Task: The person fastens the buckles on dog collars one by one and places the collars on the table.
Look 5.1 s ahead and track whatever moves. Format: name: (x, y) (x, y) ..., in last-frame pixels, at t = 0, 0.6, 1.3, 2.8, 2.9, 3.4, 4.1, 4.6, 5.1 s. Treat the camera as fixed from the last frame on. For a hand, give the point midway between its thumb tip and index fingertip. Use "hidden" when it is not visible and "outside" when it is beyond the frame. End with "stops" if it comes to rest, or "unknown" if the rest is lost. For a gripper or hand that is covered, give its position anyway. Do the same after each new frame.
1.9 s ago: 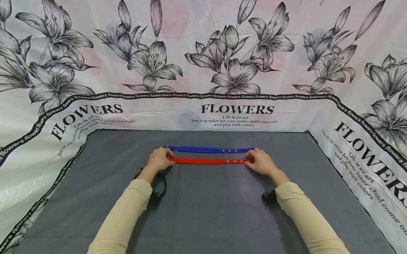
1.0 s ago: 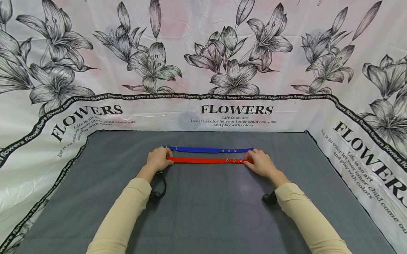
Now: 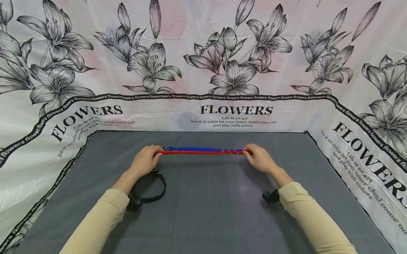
red dog collar: (200, 153) (199, 154) (194, 151) (197, 177) (198, 179) (199, 188) (200, 195) stops
left hand: (167, 153) (160, 154) (154, 152) (167, 144) (169, 145) (178, 144) (186, 148) (188, 149) (193, 152)
right hand: (245, 153) (246, 156) (243, 154) (231, 147) (229, 147) (222, 146) (212, 155) (207, 159) (204, 161)

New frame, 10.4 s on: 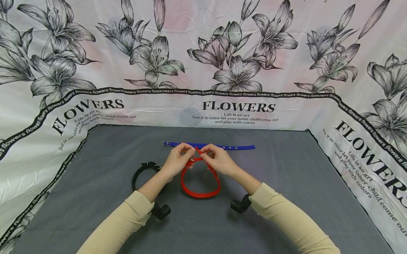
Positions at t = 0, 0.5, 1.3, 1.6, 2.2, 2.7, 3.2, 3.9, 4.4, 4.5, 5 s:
red dog collar: (201, 195) (199, 195) (194, 193) (194, 193) (194, 193) (194, 194) (193, 193) (196, 191) (195, 189) stops
left hand: (198, 150) (200, 156) (199, 152) (200, 152) (201, 152) (201, 153) (200, 152) (193, 145) (192, 145) (195, 147) (192, 144)

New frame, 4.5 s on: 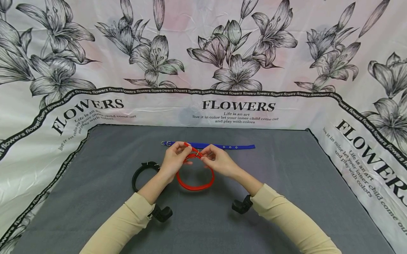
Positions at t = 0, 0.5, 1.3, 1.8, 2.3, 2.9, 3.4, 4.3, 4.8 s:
left hand: (195, 146) (192, 143) (194, 145) (194, 145) (197, 152) (201, 154) (202, 154) (198, 153) (198, 152)

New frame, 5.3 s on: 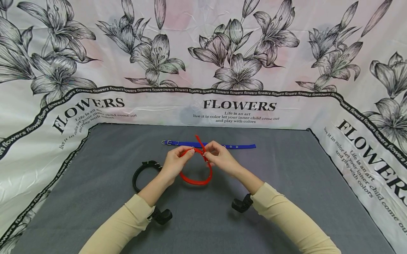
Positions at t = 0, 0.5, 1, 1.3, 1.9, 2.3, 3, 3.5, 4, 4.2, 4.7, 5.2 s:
red dog collar: (196, 183) (196, 183) (197, 188) (196, 192) stops
left hand: (198, 149) (199, 150) (201, 153) stops

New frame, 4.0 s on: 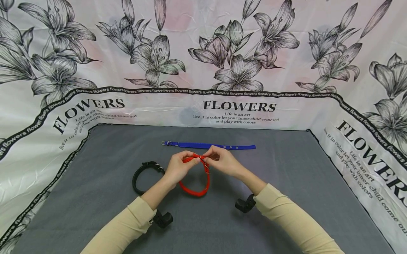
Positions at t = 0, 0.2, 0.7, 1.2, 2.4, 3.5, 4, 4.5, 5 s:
red dog collar: (195, 194) (194, 193) (193, 193) (194, 193) (193, 183) (200, 188) stops
left hand: (203, 157) (203, 157) (202, 155) (202, 156) (193, 148) (195, 159) stops
right hand: (207, 159) (207, 159) (206, 157) (207, 158) (207, 160) (212, 162) (214, 163) (214, 164) (216, 160)

